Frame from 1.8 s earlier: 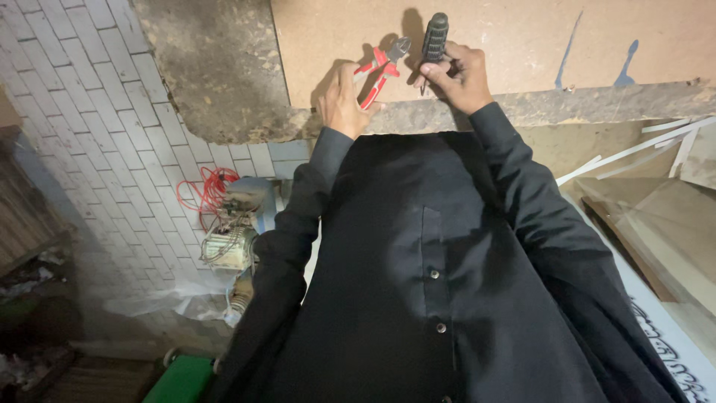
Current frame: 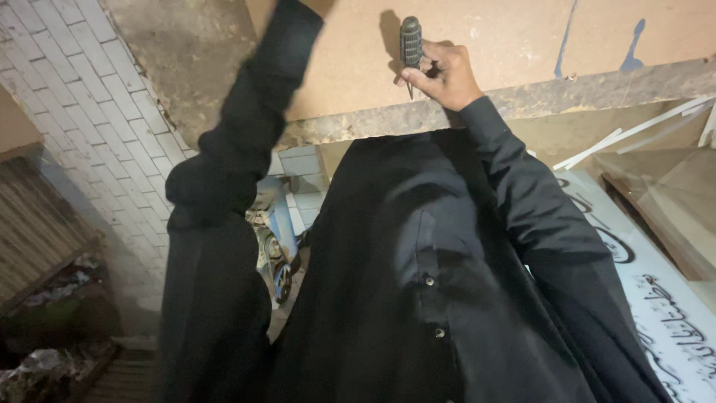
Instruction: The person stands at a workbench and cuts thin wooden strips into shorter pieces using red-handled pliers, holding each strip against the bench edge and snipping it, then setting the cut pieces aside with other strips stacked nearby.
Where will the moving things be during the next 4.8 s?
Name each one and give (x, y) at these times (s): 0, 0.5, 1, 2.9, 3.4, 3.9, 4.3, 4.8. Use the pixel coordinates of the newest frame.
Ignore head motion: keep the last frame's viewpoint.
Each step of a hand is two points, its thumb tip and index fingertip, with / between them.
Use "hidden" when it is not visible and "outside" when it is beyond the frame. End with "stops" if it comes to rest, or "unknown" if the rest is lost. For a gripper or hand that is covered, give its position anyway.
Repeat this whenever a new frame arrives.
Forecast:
red-handled cutting pliers: hidden hidden (406, 19) outside (344, 2) (265, 77) (263, 79) (255, 76)
black-handled screwdriver: (411, 47) (411, 47) (415, 48) (438, 117) outside (333, 38) (327, 35) (309, 42)
right hand: (404, 70)/(410, 66) (403, 69)/(405, 62) (407, 66)/(412, 57) (430, 121)/(434, 100) (441, 15)/(437, 4) (330, 63)/(331, 52) (323, 60)/(323, 48) (311, 66)/(310, 55)

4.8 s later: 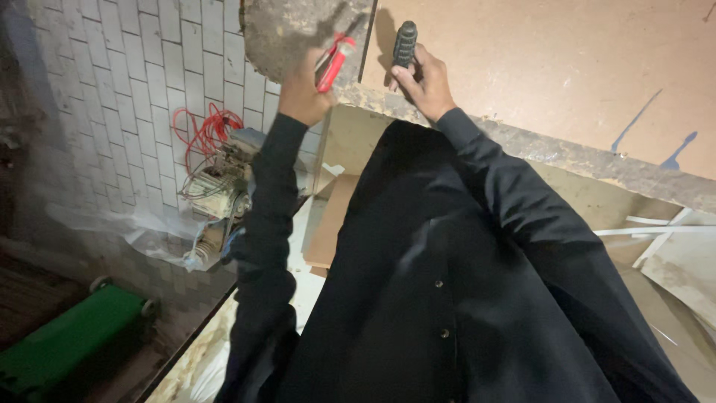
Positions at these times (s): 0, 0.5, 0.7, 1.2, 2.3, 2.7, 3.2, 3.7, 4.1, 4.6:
red-handled cutting pliers: (339, 54) (370, 18) (383, 2) hidden (387, 21) (388, 14) outside (380, 63) (371, 13) outside
black-handled screwdriver: (404, 48) (405, 51) (402, 54) (402, 58) (399, 61) (397, 66) (402, 62) (508, 145) (523, 149) (528, 132)
tan fiberboard sheet with blue paint marks: (548, 67) (548, 67) (548, 67) (548, 67) (548, 67) (548, 67) (548, 67) (531, 69) (537, 38) (545, 26)
right hand: (396, 68)/(399, 59) (395, 69)/(400, 66) (393, 71)/(397, 64) (391, 79)/(396, 69) (390, 84)/(397, 71) (390, 87)/(397, 69) (394, 77)/(398, 60) (484, 143)/(494, 133) (513, 132)/(518, 130) (516, 103)/(525, 115)

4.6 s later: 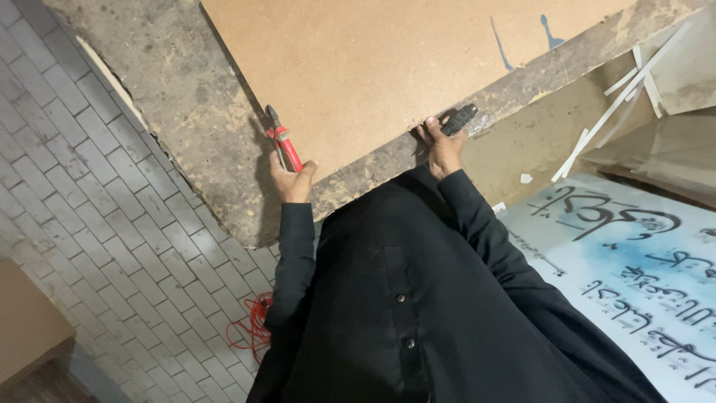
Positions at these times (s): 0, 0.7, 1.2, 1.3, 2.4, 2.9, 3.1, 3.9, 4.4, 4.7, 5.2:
red-handled cutting pliers: (282, 139) (314, 150) (368, 154) (381, 149) (387, 155) (389, 151) (392, 157) (439, 172) (395, 140) (398, 135) (395, 147)
black-handled screwdriver: (456, 121) (434, 105) (432, 102) (430, 101) (427, 102) (429, 101) (430, 102) (486, 130) (443, 103) stops
tan fiberboard sheet with blue paint marks: (392, 65) (412, 79) (453, 70) stops
left hand: (314, 161)/(290, 150) (335, 178)/(327, 160) (363, 178)/(366, 160) (374, 170)/(372, 155) (385, 177)/(380, 172) (387, 179)/(383, 170) (394, 175)/(392, 171) (431, 183)/(426, 173) (388, 155)/(381, 138) (384, 152)/(377, 137) (385, 176)/(385, 170)
right hand: (428, 114)/(443, 114) (417, 117)/(435, 106) (416, 124)/(436, 104) (414, 124)/(433, 103) (413, 125)/(427, 97) (414, 124)/(427, 95) (414, 124)/(427, 95) (474, 153)/(476, 141) (435, 116)/(444, 96) stops

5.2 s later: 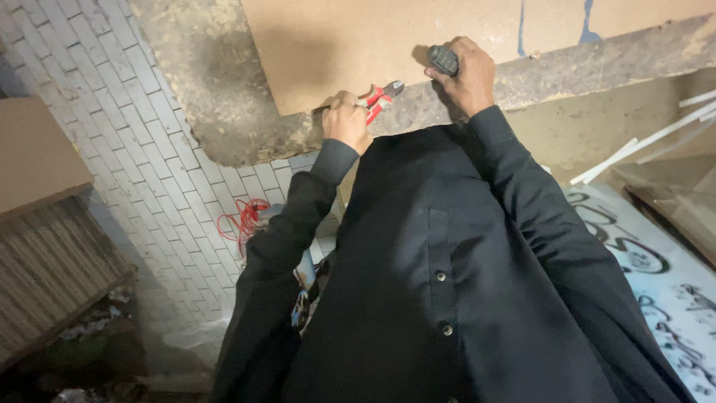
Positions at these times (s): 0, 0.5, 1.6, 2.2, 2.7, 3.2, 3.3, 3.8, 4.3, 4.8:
black-handled screwdriver: (443, 62) (444, 59) (464, 69) (452, 62) stops
left hand: (360, 126)/(361, 120) (372, 142)/(372, 137) (372, 118)/(369, 107) (372, 107)/(367, 98) (372, 111)/(364, 101) (371, 110)/(366, 89) (370, 110)/(365, 89) (373, 108)/(368, 93) (376, 105)/(372, 82) (367, 108)/(363, 109)
right hand: (427, 73)/(444, 56) (424, 73)/(444, 55) (441, 84)/(461, 62) (438, 82)/(449, 59) stops

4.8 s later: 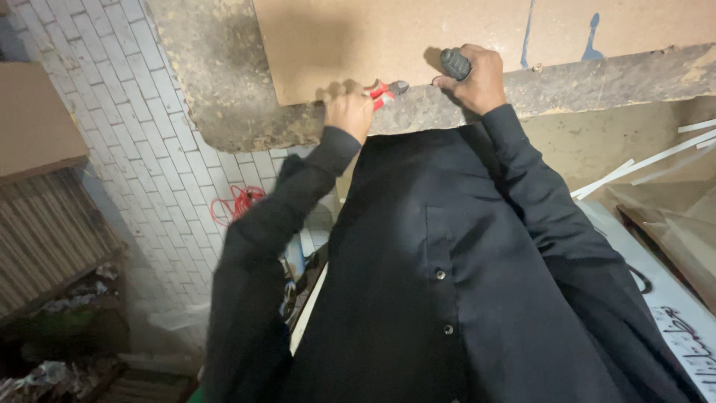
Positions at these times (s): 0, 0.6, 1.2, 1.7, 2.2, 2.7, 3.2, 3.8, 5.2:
red-handled cutting pliers: (381, 94) (391, 102) (401, 102) (405, 103) (402, 111) (399, 98) (402, 93) (469, 126) (491, 71)
black-handled screwdriver: (455, 64) (459, 62) (459, 60) (456, 56) (469, 52) (501, 77) (502, 41) (522, 68) (585, 42)
left hand: (366, 105)/(362, 106) (388, 126)/(382, 119) (405, 130)/(397, 129) (411, 134)/(392, 112) (410, 138)/(401, 109) (397, 129)/(388, 103) (410, 111)/(404, 110) (456, 144)/(466, 132) (475, 89)/(477, 80)
right hand: (434, 86)/(453, 65) (436, 84)/(459, 65) (437, 80)/(459, 63) (436, 77)/(457, 58) (445, 77)/(459, 65) (471, 92)/(480, 90) (475, 62)/(489, 54) (499, 95)/(505, 89) (549, 50)/(583, 36)

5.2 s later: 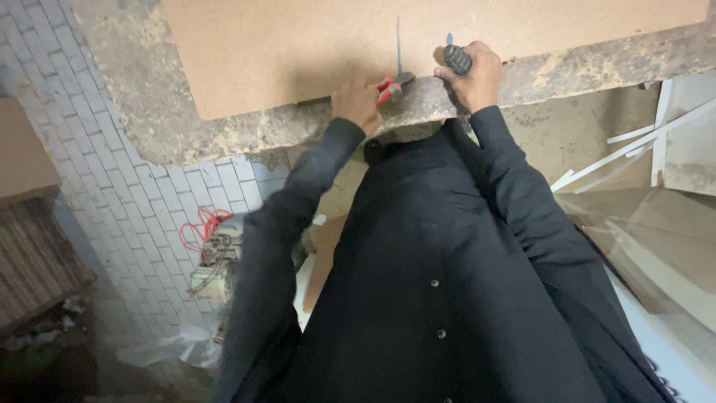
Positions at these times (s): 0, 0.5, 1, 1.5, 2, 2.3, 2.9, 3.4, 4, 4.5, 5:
red-handled cutting pliers: (388, 88) (393, 98) (386, 103) (432, 142) (468, 75) (468, 74) (466, 75) (468, 71) (461, 76) (473, 91) (449, 128)
black-handled screwdriver: (456, 60) (454, 54) (466, 61) (514, 154) (536, 28) (529, 27) (526, 29) (526, 29) (531, 24) (547, 19) (601, 83)
left hand: (376, 105)/(378, 97) (397, 113)/(398, 113) (382, 132)/(387, 117) (421, 152)/(425, 141) (460, 90)/(461, 63) (461, 89)/(459, 63) (459, 88)/(460, 58) (456, 86)/(452, 66) (449, 91)/(447, 86) (467, 115)/(484, 98) (439, 152)/(449, 129)
right hand: (429, 67)/(454, 55) (423, 63)/(458, 51) (433, 76)/(433, 74) (488, 165)/(499, 165) (510, 42)/(532, 15) (504, 45)/(520, 15) (500, 47)/(518, 18) (503, 46)/(519, 16) (501, 39)/(524, 10) (509, 43)/(512, 36) (573, 93)/(588, 74)

